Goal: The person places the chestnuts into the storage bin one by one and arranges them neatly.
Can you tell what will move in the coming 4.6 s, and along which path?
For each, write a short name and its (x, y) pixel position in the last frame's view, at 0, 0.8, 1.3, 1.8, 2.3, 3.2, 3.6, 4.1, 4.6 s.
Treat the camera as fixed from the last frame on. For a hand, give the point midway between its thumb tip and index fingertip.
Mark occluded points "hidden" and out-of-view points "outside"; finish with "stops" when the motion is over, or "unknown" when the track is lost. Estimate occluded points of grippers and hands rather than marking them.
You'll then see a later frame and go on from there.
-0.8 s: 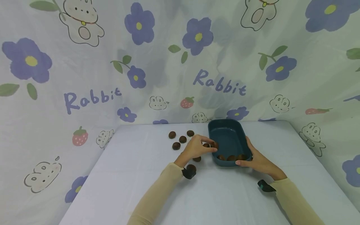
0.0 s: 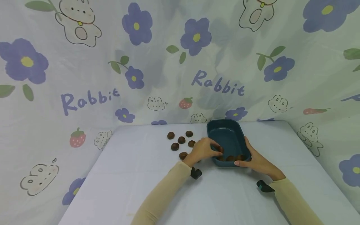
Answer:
brown chestnut: (220, 150) (222, 152) (226, 155) stops
brown chestnut: (175, 146) (175, 146) (175, 146) (175, 146) (175, 146) (175, 147) (175, 146) (180, 143) (192, 139)
left hand: (216, 152) (218, 156) (214, 149) (188, 143) (170, 141) (170, 147) (169, 146) (174, 144) (186, 141)

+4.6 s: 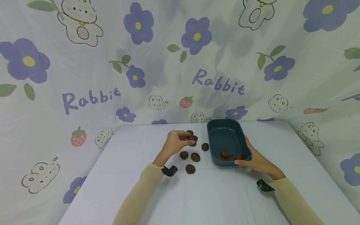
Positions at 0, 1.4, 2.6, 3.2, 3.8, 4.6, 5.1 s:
brown chestnut: (193, 138) (217, 146) (222, 151) (222, 150) (222, 153) stops
left hand: (187, 140) (213, 148) (219, 154) (221, 153) (191, 135) (163, 131) (165, 134)

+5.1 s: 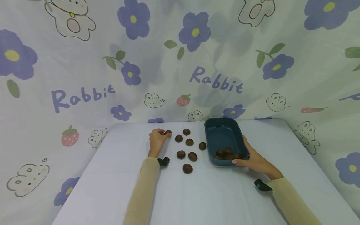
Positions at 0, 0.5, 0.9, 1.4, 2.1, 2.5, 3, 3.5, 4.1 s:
brown chestnut: (168, 133) (168, 133) (170, 130) (180, 127) (199, 134) (207, 138) (214, 144) stops
left hand: (161, 133) (161, 135) (163, 131) (174, 129) (193, 135) (200, 140) (208, 146) (211, 147) (211, 148)

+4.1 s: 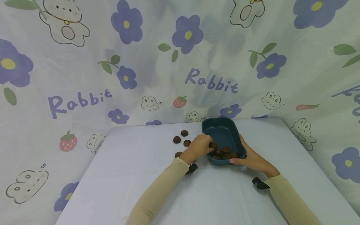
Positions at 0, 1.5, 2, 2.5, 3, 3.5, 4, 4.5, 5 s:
brown chestnut: (178, 155) (178, 155) (178, 155) (178, 155) (178, 155) (179, 155) (180, 155) (179, 152) (182, 146)
left hand: (208, 148) (208, 154) (210, 151) (191, 137) (172, 147) (173, 156) (173, 157) (173, 155) (176, 148)

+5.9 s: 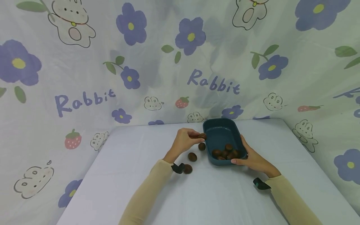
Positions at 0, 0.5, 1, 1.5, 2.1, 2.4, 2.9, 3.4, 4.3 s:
brown chestnut: (203, 136) (212, 138) (217, 141) (219, 144) (219, 147) stops
left hand: (197, 139) (207, 140) (212, 143) (214, 146) (215, 149) (216, 150) (217, 148) (194, 132) (170, 136)

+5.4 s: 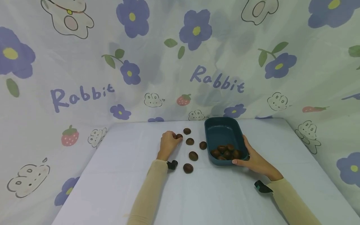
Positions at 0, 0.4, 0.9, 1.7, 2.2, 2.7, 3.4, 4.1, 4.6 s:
brown chestnut: (179, 137) (177, 137) (176, 137) (185, 131) (196, 132) (208, 135) (214, 141) (215, 144) (216, 145)
left hand: (173, 139) (171, 139) (170, 140) (179, 132) (190, 134) (202, 137) (210, 143) (209, 146) (211, 146)

